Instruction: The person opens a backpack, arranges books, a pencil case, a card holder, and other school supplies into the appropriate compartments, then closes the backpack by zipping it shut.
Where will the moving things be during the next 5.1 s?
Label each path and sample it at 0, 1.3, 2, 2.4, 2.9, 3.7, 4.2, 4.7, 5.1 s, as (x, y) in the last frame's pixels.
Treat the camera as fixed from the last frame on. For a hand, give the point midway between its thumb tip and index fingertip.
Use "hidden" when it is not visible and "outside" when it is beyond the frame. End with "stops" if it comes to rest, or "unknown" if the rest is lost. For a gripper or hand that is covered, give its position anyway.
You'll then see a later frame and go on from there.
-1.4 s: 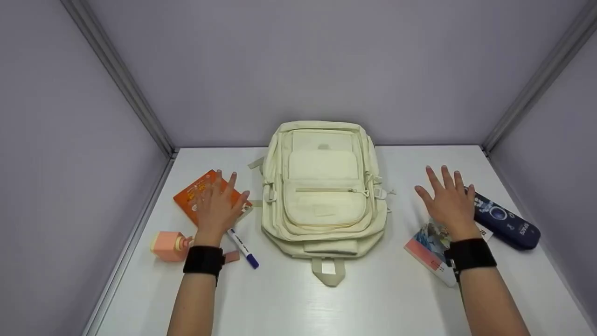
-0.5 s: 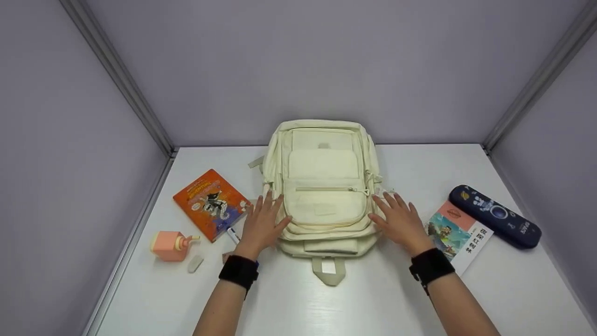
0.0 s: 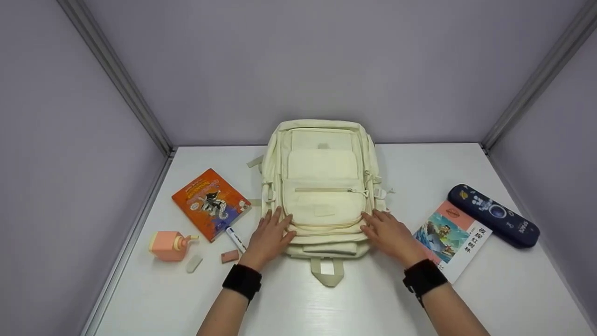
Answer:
left hand: (295, 222) (314, 241) (313, 245) (314, 243) (314, 243) (315, 242) (316, 237) (319, 229) (317, 230)
right hand: (362, 219) (389, 203) (388, 209) (389, 210) (386, 211) (386, 208) (386, 220) (379, 243) (373, 252)

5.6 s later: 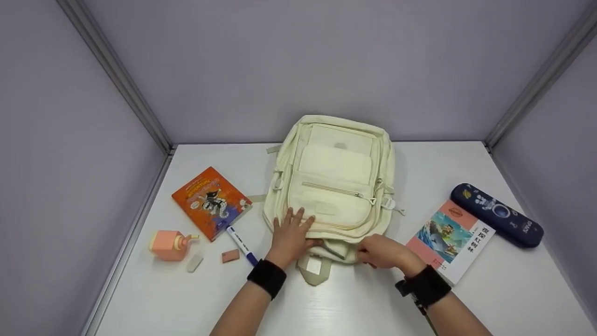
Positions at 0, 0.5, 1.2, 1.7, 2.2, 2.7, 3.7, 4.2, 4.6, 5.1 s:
cream backpack: (330, 189) (330, 189) (329, 188) (329, 188) (329, 189) (338, 191) (340, 191) stops
left hand: (319, 227) (319, 226) (352, 253) (349, 247) (335, 255) (312, 245) (294, 236) (295, 235) (276, 221) (270, 210)
right hand: (361, 256) (350, 251) (354, 250) (357, 244) (358, 246) (380, 237) (347, 239) (326, 234) (332, 226) (332, 226)

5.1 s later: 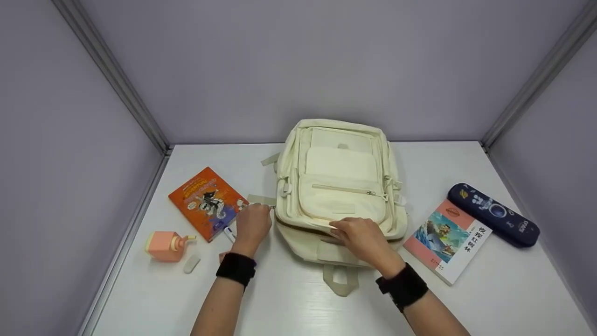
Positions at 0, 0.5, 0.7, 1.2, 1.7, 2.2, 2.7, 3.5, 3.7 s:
left hand: (268, 211) (269, 196) (271, 194) (273, 194) (282, 200) (221, 205) (214, 210) stops
right hand: (330, 227) (330, 228) (329, 230) (328, 233) (345, 240) (362, 234) (366, 224) (372, 188) (374, 180)

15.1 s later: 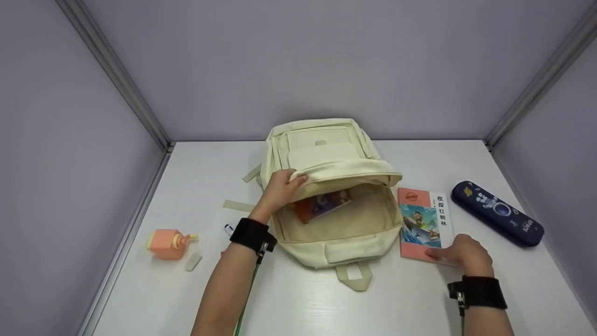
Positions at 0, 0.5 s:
left hand: (302, 179) (296, 166)

